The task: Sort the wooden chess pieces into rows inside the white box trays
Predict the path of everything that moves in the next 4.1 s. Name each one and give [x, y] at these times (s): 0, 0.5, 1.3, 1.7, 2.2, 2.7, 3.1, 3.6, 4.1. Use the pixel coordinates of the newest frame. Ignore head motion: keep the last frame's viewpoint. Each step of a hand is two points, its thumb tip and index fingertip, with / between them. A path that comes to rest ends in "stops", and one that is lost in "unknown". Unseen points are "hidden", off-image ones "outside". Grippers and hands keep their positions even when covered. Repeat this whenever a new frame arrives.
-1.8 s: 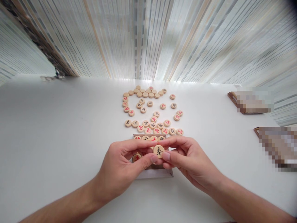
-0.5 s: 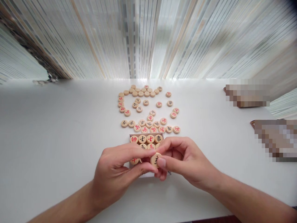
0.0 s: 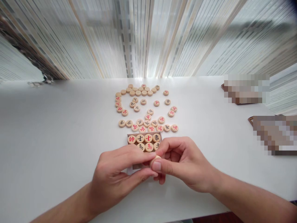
wooden chess piece with black 卒: [156, 162] [152, 156] [150, 153] [149, 153] [151, 155] [154, 161] [153, 158] [152, 153] [155, 160]
left hand: [156, 172]/[165, 159] [145, 159]/[155, 156] [150, 158]/[153, 147] [149, 155]/[149, 154] [152, 162]/[157, 148] [156, 167]/[165, 158] [152, 165]/[161, 150] [150, 159]/[156, 148] [147, 160]/[157, 163]
right hand: [151, 183]/[157, 166] [153, 163]/[151, 154] [151, 155]/[141, 147] [150, 160]/[145, 154] [149, 172]/[149, 161] [148, 171]/[157, 167] [151, 168]/[154, 163] [150, 167]/[147, 158] [154, 169]/[148, 159]

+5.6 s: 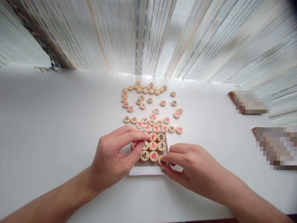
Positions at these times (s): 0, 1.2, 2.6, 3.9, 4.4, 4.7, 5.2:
wooden chess piece with black 卒: [172, 129] [172, 129] [174, 127] [161, 154] [159, 154] [161, 152] [162, 151]
left hand: [140, 140]/[152, 141] [129, 125]/[135, 125] [134, 129]/[140, 129] [157, 156]/[170, 156] [159, 156]/[171, 151] [161, 152]/[166, 141] [160, 158]/[167, 145]
right hand: [165, 163]/[162, 168] [183, 116]/[183, 124] [173, 130]/[173, 127] [158, 158]/[160, 154] [160, 156]/[160, 149] [162, 152]/[159, 143] [160, 166]/[158, 148]

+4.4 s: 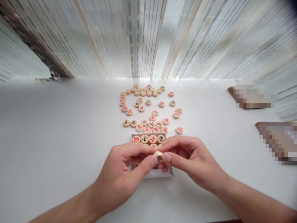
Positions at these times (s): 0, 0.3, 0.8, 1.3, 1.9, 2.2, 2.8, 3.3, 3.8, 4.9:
wooden chess piece with black 卒: [158, 157] [159, 155] [160, 154] [165, 160] [160, 157] [164, 160] [165, 162] [164, 159] [165, 160] [160, 156]
left hand: [159, 159]/[171, 154] [160, 155]/[165, 144] [160, 161]/[165, 148] [159, 165]/[171, 159] [161, 166]/[164, 153] [161, 166]/[170, 159] [162, 167]/[170, 163] [161, 166]/[167, 156] [158, 166]/[168, 156] [161, 163]/[163, 153]
right hand: [160, 159]/[159, 152] [161, 155]/[158, 147] [160, 169]/[158, 151] [158, 177]/[162, 158] [161, 164]/[157, 153] [160, 176]/[162, 156] [161, 178]/[164, 159] [164, 160]/[160, 155] [162, 187]/[162, 156] [161, 160]/[156, 150]

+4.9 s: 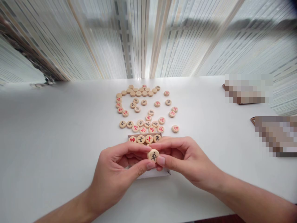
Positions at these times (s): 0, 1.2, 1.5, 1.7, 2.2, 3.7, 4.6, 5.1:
wooden chess piece with black 卒: [154, 156] [153, 153] [152, 153] [153, 151] [152, 153] [157, 163] [157, 161] [155, 156]
left hand: [156, 163]/[156, 153] [153, 159]/[157, 146] [155, 159]/[159, 147] [153, 156]/[159, 145] [151, 156]/[163, 144] [157, 173]/[166, 156] [155, 166]/[162, 147] [156, 162]/[156, 150]
right hand: [155, 160]/[149, 151] [154, 159]/[147, 147] [157, 154]/[151, 149] [157, 157]/[154, 148] [154, 167]/[150, 151] [157, 172]/[160, 165] [154, 174]/[159, 165] [157, 164]/[150, 154]

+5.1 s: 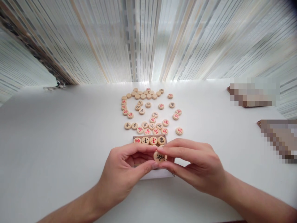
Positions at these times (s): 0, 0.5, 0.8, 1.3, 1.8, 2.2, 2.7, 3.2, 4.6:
wooden chess piece with black 卒: [160, 156] [160, 158] [166, 151] [168, 162] [166, 161] stops
left hand: [160, 162]/[161, 150] [160, 157]/[157, 155] [152, 148]/[151, 149] [142, 139]/[143, 141] [142, 140]/[144, 143] [142, 140]/[145, 143] [138, 138]/[140, 139] [123, 123]/[126, 124] [130, 128]/[131, 131]
right hand: [161, 165]/[156, 155] [160, 164]/[155, 155] [168, 156]/[162, 148] [173, 164]/[166, 164] [169, 163]/[168, 168] [168, 161]/[166, 165] [173, 153]/[174, 157] [180, 121]/[183, 130] [178, 121]/[181, 130]

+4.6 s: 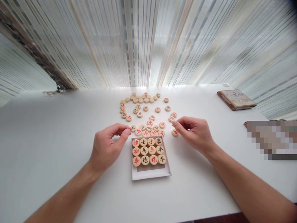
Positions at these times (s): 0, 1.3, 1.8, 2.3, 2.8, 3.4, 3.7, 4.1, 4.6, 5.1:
wooden chess piece with red 兵: [175, 133] [163, 132] [148, 148] [152, 152] [149, 150] [149, 150] [150, 148] [152, 150] [155, 154] [155, 155]
left hand: [129, 130]/[130, 132] [138, 139]/[140, 141] [146, 148]/[146, 147] [151, 154]/[151, 153] [148, 150]/[154, 152] [148, 149]/[154, 149] [150, 152]/[151, 144] [152, 157]/[156, 146] [152, 160]/[158, 155] [151, 160]/[157, 149]
right hand: [173, 123]/[176, 131] [161, 139]/[160, 131] [145, 154]/[141, 143] [155, 158]/[153, 149] [146, 157]/[145, 144] [148, 152]/[144, 143] [147, 153]/[144, 140] [146, 165]/[147, 150] [146, 162]/[148, 164] [151, 153]/[145, 167]

